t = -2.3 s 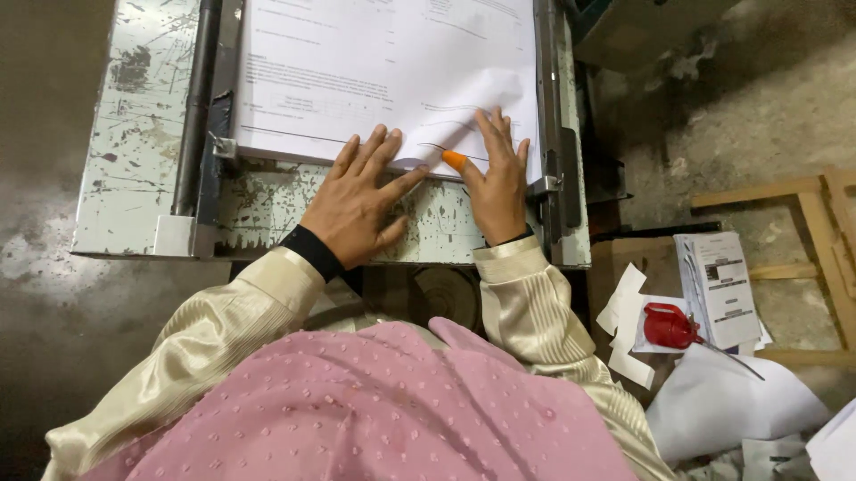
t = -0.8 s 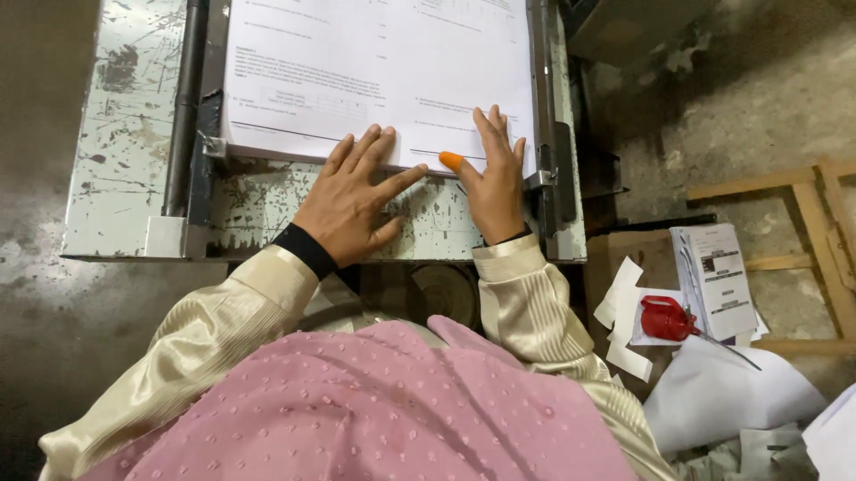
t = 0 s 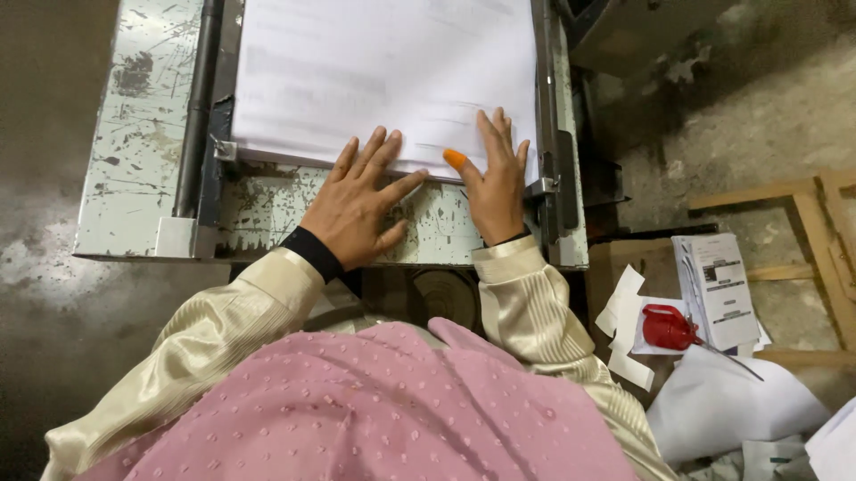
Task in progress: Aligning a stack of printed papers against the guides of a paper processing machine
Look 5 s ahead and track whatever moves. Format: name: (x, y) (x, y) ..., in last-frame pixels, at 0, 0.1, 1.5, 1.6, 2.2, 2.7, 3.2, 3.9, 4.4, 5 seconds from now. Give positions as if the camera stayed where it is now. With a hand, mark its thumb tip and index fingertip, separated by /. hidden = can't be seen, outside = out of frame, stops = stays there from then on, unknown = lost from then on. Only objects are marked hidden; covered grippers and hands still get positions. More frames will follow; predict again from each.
stack of printed white paper sheets: (387, 83) (387, 84) (385, 86) (385, 83) (386, 89) (387, 90) (401, 74) (420, 71) (423, 75) (424, 77)
left hand: (407, 224)/(427, 175) (407, 223)/(427, 174) (408, 225)/(427, 172) (406, 223)/(425, 173) (408, 225)/(431, 174) (408, 227)/(431, 176) (410, 222)/(431, 172) (420, 221)/(440, 171) stops
right hand: (443, 154)/(477, 112) (451, 158)/(484, 115) (441, 152)/(475, 113) (444, 156)/(478, 114) (442, 156)/(474, 113) (442, 158)/(474, 116) (453, 156)/(485, 115) (457, 158)/(490, 118) stops

